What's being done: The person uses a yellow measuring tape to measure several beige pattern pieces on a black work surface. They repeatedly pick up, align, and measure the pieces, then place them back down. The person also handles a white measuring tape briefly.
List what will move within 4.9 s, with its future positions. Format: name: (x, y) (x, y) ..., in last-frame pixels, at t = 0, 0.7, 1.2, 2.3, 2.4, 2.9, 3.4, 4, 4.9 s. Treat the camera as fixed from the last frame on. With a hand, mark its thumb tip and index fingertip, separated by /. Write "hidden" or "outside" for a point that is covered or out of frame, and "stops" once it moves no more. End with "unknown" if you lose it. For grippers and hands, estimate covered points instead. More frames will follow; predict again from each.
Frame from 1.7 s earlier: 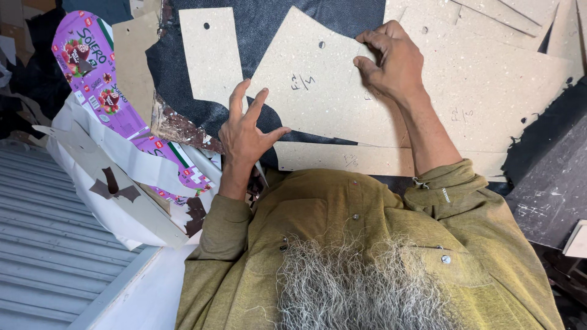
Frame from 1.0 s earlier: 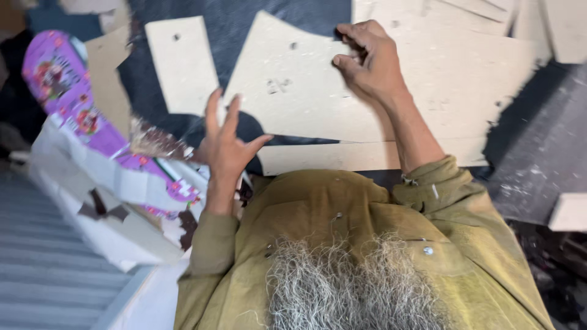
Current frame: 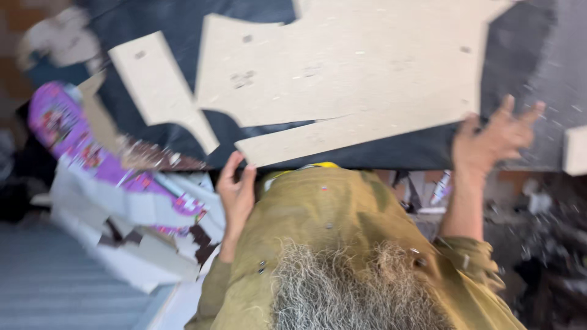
long narrow beige pattern strip: (358, 129) (362, 123) (351, 122) (356, 119) (357, 118) (352, 119) stops
left hand: (251, 167)/(240, 153) (241, 139)/(233, 128) (238, 133)/(231, 123) (256, 147)/(230, 120) (256, 147)/(230, 121) (215, 111)/(196, 96) (210, 111)/(196, 89) (210, 111)/(197, 90) (237, 141)/(230, 129)
right hand: (469, 121)/(508, 103) (475, 116)/(483, 103) (468, 116)/(476, 102) (459, 115)/(474, 96) (459, 116)/(475, 97) (410, 97)/(407, 93) (293, 96)/(291, 89) (292, 96)/(292, 89) (466, 112)/(477, 102)

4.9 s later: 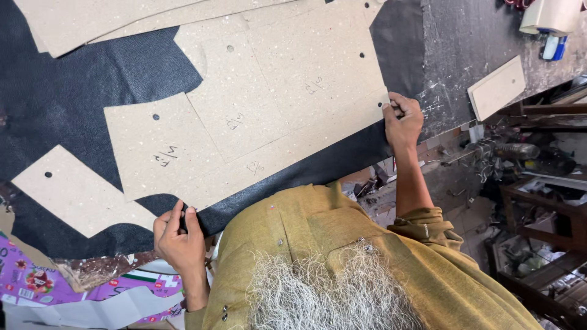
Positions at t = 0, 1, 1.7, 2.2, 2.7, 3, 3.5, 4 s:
long narrow beige pattern strip: (288, 150) (301, 140) (282, 140) stops
yellow and white measuring tape: (170, 293) (170, 293) (292, 243) (269, 187) (239, 169) (240, 167) (252, 196) (326, 186)
stack of small rectangular beige pattern cards: (496, 88) (496, 88) (496, 88) (496, 88) (496, 88) (496, 88) (496, 88) (525, 82)
left hand: (191, 211)/(179, 202) (190, 209)/(183, 202) (248, 204)/(244, 199) (184, 103)/(176, 83) (188, 101)/(183, 87) (189, 101)/(185, 93) (175, 151)/(163, 143) (252, 185)/(246, 183)
right hand: (386, 103)/(390, 92) (385, 98)/(383, 85) (356, 139)/(354, 132) (297, 179)/(283, 168) (281, 184)/(262, 162) (281, 185)/(261, 161) (312, 172)/(300, 152) (458, 104)/(484, 87)

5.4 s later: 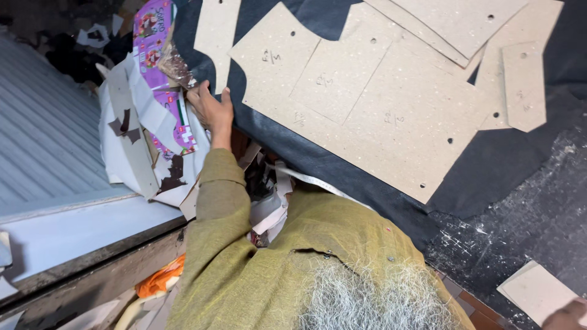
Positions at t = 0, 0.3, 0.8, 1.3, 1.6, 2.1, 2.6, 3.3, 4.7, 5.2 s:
small L-shaped beige pattern piece: (216, 26) (217, 26) (292, 69) (298, 120) (287, 99) (275, 96) stops
yellow and white measuring tape: (316, 182) (316, 182) (316, 182) (316, 182) (316, 182) hidden hidden hidden (353, 193) (396, 207)
left hand: (228, 84)/(208, 77) (225, 80)/(209, 79) (239, 92)/(233, 90) (251, 89)/(239, 86) (228, 68)/(218, 45) (248, 107)/(243, 95) (249, 107)/(247, 98) (250, 107)/(247, 99) (352, 202)/(369, 180) (349, 192)/(344, 190)
right hand: (539, 284)/(586, 291) (543, 282)/(580, 285) (454, 174)/(441, 168) (317, 158)/(335, 100) (295, 146)/(311, 96) (281, 137)/(290, 96) (286, 132)/(292, 98) (285, 132)/(290, 98) (372, 205)/(377, 202) (449, 234)/(461, 224)

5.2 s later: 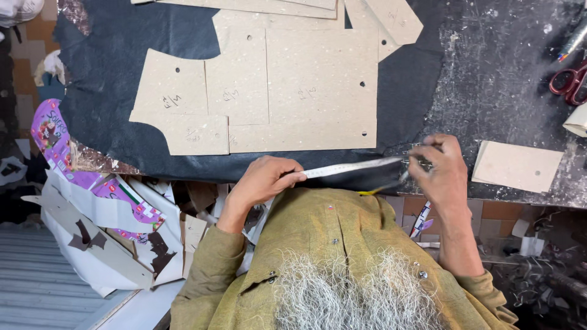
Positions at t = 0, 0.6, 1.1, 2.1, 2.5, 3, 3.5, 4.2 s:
yellow and white measuring tape: (349, 167) (341, 175) (286, 161) (255, 107) (254, 105) (252, 105) (251, 103) (241, 102)
left hand: (305, 178)/(302, 178) (324, 176)/(325, 163) (270, 159)/(276, 149) (241, 52)/(240, 39) (246, 68)/(237, 39) (247, 69)/(239, 40) (246, 69)/(239, 41) (241, 68)/(240, 42)
right hand: (407, 162)/(411, 148) (366, 184)/(365, 177) (298, 179)/(296, 163) (254, 153)/(254, 161) (251, 157)/(251, 168) (249, 157)/(248, 167) (250, 157)/(250, 166) (245, 154)/(244, 160)

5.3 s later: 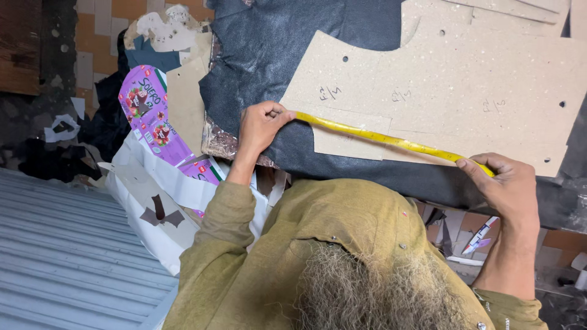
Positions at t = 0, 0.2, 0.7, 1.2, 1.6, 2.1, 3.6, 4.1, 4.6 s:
yellow and white measuring tape: (381, 138) (381, 129) (380, 126) (415, 134) (443, 127) (440, 124) (483, 129) (481, 129) (478, 129)
left hand: (291, 112)/(288, 111) (292, 102)/(287, 104) (294, 104)/(283, 106) (284, 101)/(271, 104) (284, 96)/(270, 99) (287, 97)/(275, 101) unknown
right hand: (465, 163)/(468, 161) (464, 153)/(470, 154) (458, 146)/(465, 146) (547, 167)/(552, 169) outside (574, 145)/(585, 148) (570, 146)/(577, 149) (571, 146)/(576, 150) (573, 145)/(581, 150)

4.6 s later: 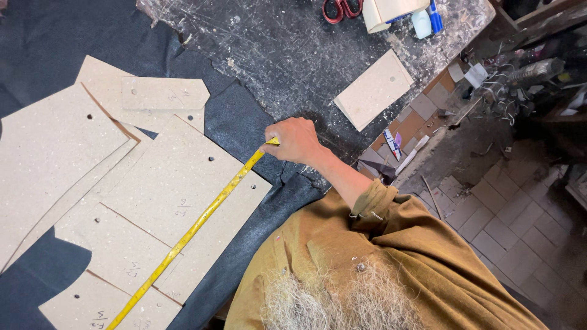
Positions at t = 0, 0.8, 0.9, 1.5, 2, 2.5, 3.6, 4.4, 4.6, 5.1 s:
yellow and white measuring tape: (188, 237) (185, 238) (185, 238) (167, 254) (167, 253) (165, 257) (165, 256) (171, 250) stops
right hand: (262, 150)/(271, 144) (264, 142)/(274, 132) (259, 145)/(271, 136) (254, 157)/(266, 150) (251, 150)/(266, 142) (258, 151)/(272, 139) (262, 150)/(260, 149) (263, 148)/(262, 142) stops

